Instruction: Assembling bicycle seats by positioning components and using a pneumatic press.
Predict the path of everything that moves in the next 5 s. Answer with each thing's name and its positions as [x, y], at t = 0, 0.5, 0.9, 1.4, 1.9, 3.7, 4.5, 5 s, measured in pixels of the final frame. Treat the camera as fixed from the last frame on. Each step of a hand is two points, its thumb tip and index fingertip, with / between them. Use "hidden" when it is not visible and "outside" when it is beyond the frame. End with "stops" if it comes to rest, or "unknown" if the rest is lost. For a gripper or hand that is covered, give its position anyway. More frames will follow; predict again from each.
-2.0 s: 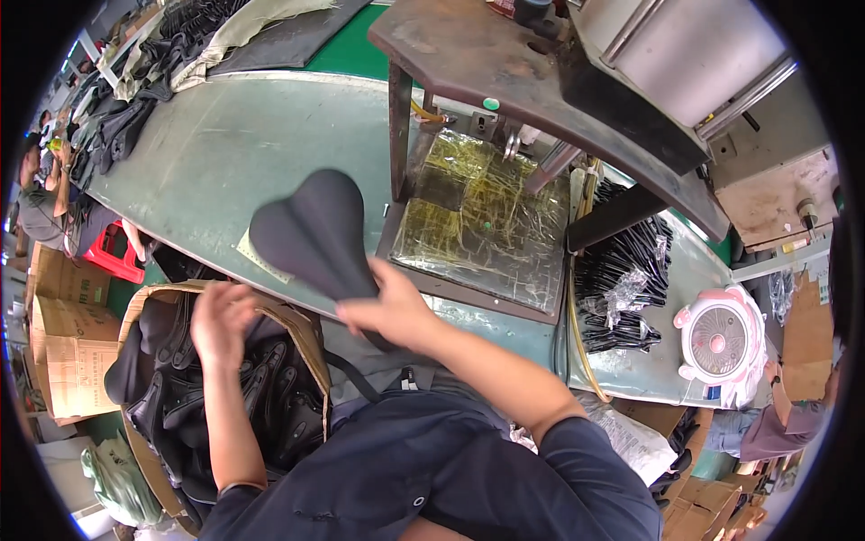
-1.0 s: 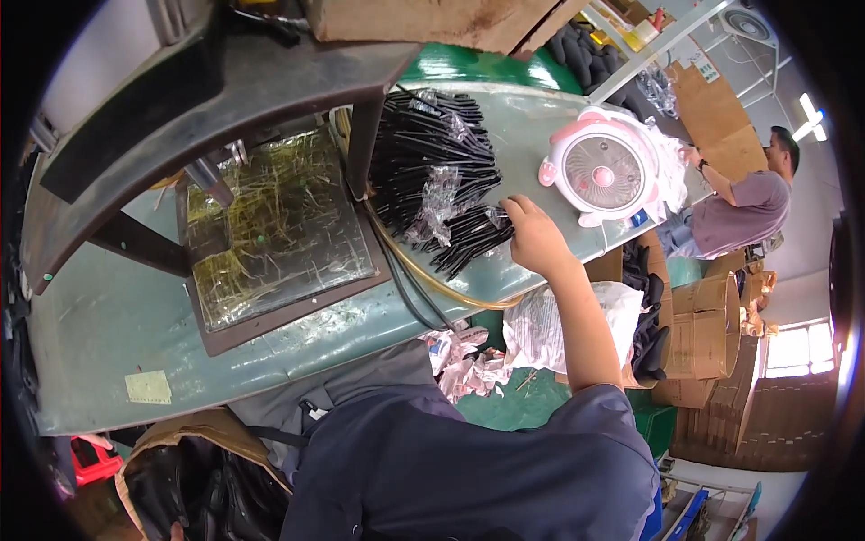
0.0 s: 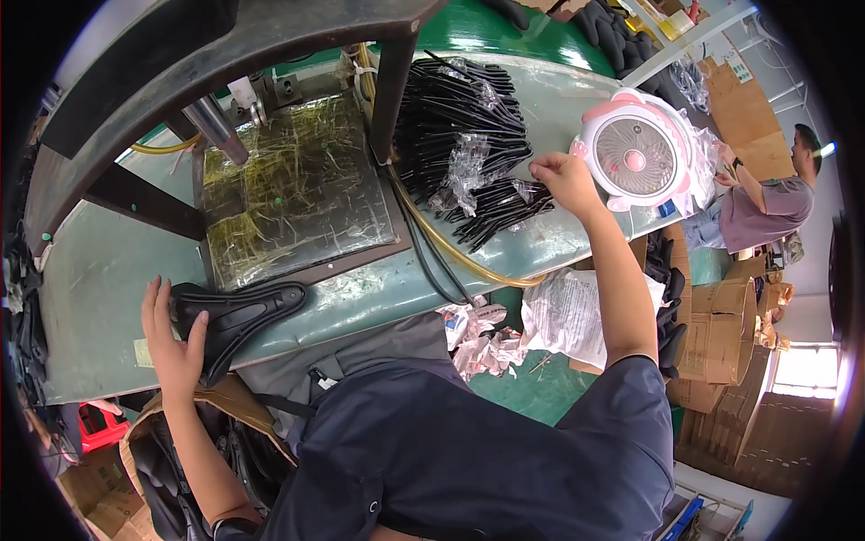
black bicycle saddle: [230, 319] [221, 317] [199, 317] [178, 302] [168, 304] [354, 348] [354, 373] [301, 258]
black metal saddle rail: hidden hidden hidden hidden hidden [344, 385] [337, 403] [278, 259]
clear plastic wrap scrap: [466, 168] [459, 169] [622, 201] [654, 359] hidden hidden hidden hidden
white printed plastic bag: [574, 314] [574, 314] [574, 314] [574, 314] [626, 316] [587, 309] stops
left hand: [192, 314]/[166, 284] [192, 308]/[164, 283] [182, 307]/[159, 282] [169, 298]/[148, 275] [164, 301]/[143, 278] [269, 379]/[278, 344] [298, 391]/[304, 357] [247, 286]/[252, 270]
right hand: [530, 171]/[530, 170] [456, 183]/[464, 148] [628, 196]/[630, 190] [655, 364]/[657, 361] [636, 345]/[635, 350] [359, 364]/[330, 356] [343, 396]/[323, 397] [300, 286]/[296, 219]

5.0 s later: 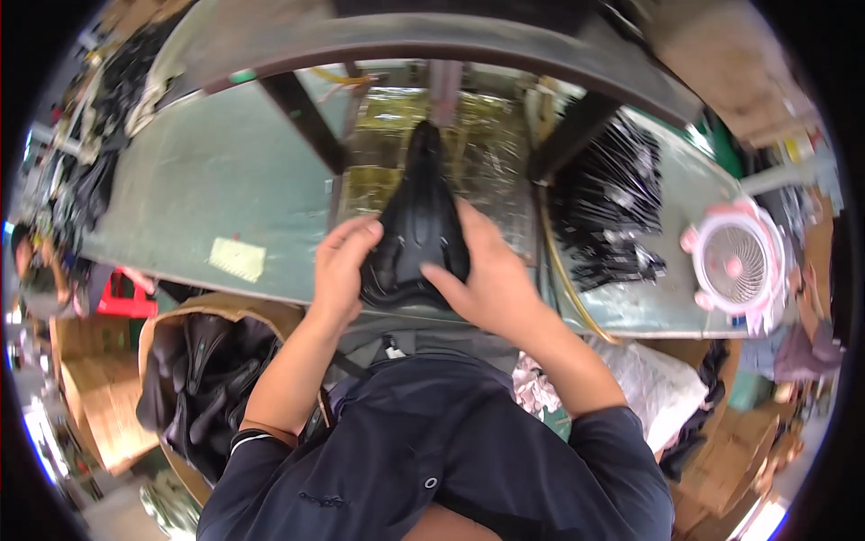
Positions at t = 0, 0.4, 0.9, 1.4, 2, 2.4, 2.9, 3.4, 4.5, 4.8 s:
black bicycle saddle: [420, 230] [418, 147] [454, 163] [312, 255] [279, 11] [279, 11] [279, 11] [279, 11] hidden hidden
black bicycle saddle: hidden hidden hidden hidden hidden [227, 383] [344, 267] [394, 246] [422, 344] [420, 341]
black metal saddle rail: [423, 223] [440, 124] hidden hidden hidden hidden hidden hidden hidden hidden
left hand: [378, 233]/[386, 221] [421, 159]/[406, 164] [429, 176]/[404, 147] [236, 288]/[271, 281] [259, 405]/[233, 408] [214, 393]/[200, 389] [316, 265]/[306, 235] [368, 236]/[350, 217] [381, 332]/[396, 306] [381, 331]/[396, 304]
right hand: [437, 257]/[462, 196] [447, 167]/[457, 136] [450, 166]/[485, 134] [335, 321]/[321, 272] [357, 219]/[346, 203] [669, 218]/[672, 187] [655, 214]/[654, 195] [645, 186]/[638, 160] [471, 347]/[462, 333] [469, 352]/[464, 340]

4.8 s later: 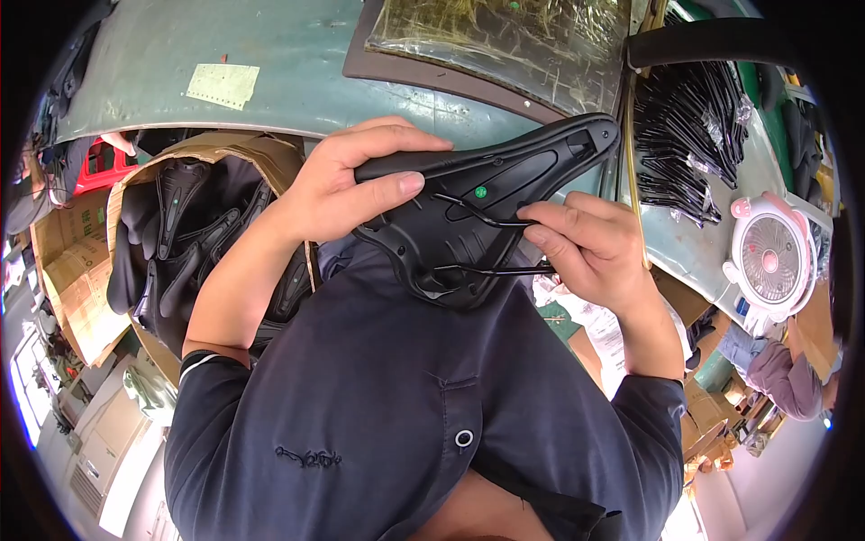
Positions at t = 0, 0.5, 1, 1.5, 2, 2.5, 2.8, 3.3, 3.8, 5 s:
black bicycle saddle: [470, 206] [463, 216] [472, 230] [524, 23] [514, 5] [527, 16] [330, 112] hidden hidden hidden
black metal saddle rail: [500, 246] [481, 253] [488, 258] [537, 3] outside outside hidden hidden hidden hidden
left hand: [418, 183]/[445, 149] [422, 190]/[449, 160] [453, 201]/[477, 172] [503, 10]/outside outside [486, 4]/outside [266, 93]/[314, 87] [201, 269]/[179, 256] [179, 255]/[162, 242] [424, 129]/[421, 95]
right hand: [527, 235]/[526, 217] [487, 241]/[494, 223] [490, 244]/[499, 227] [536, 37]/[561, 12] outside [579, 2]/outside [399, 179]/[380, 72] [276, 15]/outside [729, 161]/[734, 147] [657, 230]/[678, 179]

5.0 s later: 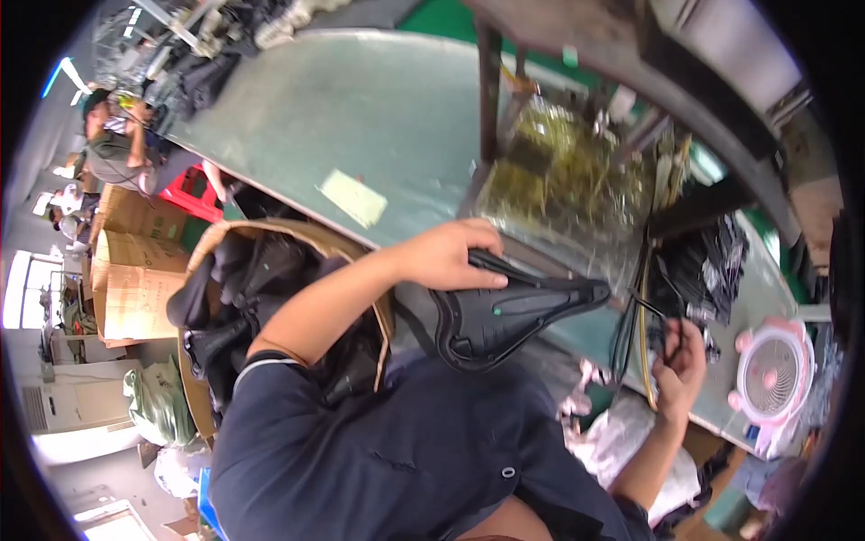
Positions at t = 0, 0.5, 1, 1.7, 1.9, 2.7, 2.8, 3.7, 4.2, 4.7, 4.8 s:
black bicycle saddle: [503, 312] [504, 343] [505, 356] [567, 227] [571, 183] [538, 236] [484, 253] hidden hidden hidden hidden
black bicycle saddle: hidden hidden hidden hidden hidden hidden hidden hidden [292, 309] [475, 218] [500, 220]
black metal saddle rail: [662, 308] [529, 371] [513, 381] [577, 211] [582, 163] [549, 220] hidden hidden hidden hidden hidden
left hand: [496, 282]/[496, 257] [473, 309]/[494, 296] [483, 331]/[506, 315] [546, 209]/[541, 197] [565, 185]/[547, 184] [511, 215]/[516, 187] [459, 218]/[476, 210] [336, 350]/[310, 340] [269, 328]/[265, 325] [434, 260]/[428, 236] [466, 265]/[462, 240]
right hand: [655, 360]/[674, 317] [550, 362]/[549, 346] [522, 370]/[524, 356] [574, 241]/[599, 214] [579, 199]/[596, 180] [587, 242]/[594, 198] [527, 293]/[539, 221] [568, 259]/[563, 234] [710, 306]/[721, 293] [704, 305]/[708, 290] [705, 304]/[709, 287]

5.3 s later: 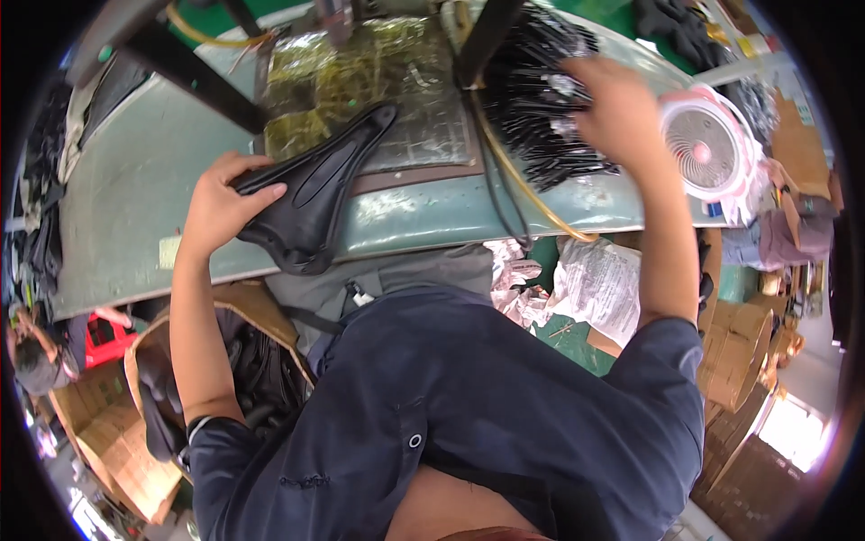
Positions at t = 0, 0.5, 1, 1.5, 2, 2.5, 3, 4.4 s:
black bicycle saddle: [311, 193] [376, 276] [381, 303] [376, 300] [376, 275] [351, 95] [354, 105] hidden
black metal saddle rail: hidden [411, 282] [398, 324] [396, 318] [388, 268] [355, 64] hidden hidden
left hand: [271, 189]/[258, 163] [325, 248]/[341, 223] [343, 283]/[362, 257] [342, 288]/[360, 258] [336, 245]/[340, 219] [347, 98]/[331, 105] [348, 101]/[317, 75] [202, 383]/[185, 376]
right hand: [586, 107]/[573, 70] [427, 272]/[405, 248] [404, 308]/[386, 299] [398, 301]/[386, 291] [385, 242]/[373, 209] [369, 91]/[379, 72] [363, 81]/[406, 47] [463, 127]/[449, 102]

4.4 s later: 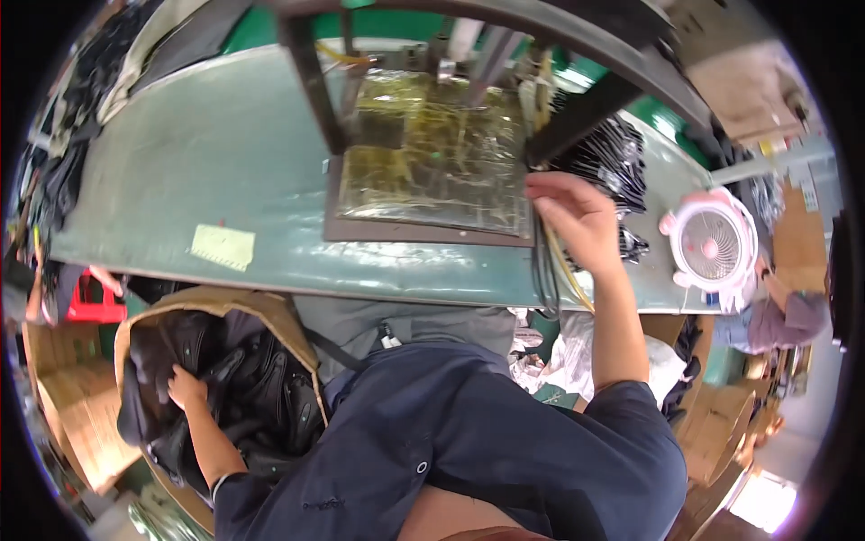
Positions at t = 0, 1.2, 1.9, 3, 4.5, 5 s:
black bicycle saddle: hidden [356, 259] [443, 251] [439, 250] [394, 222] [298, 52]
black metal saddle rail: hidden hidden [461, 268] [444, 259] hidden hidden
left hand: [191, 376]/[174, 364] [349, 228]/[342, 184] [380, 198]/[393, 187] [379, 204]/[388, 193] [369, 205]/[375, 183] [205, 347]/[193, 352]
right hand: [537, 207]/[529, 182] [621, 187]/[616, 173] [478, 263]/[474, 247] [441, 245]/[438, 236] [459, 228]/[446, 164] [264, 141]/[281, 120]

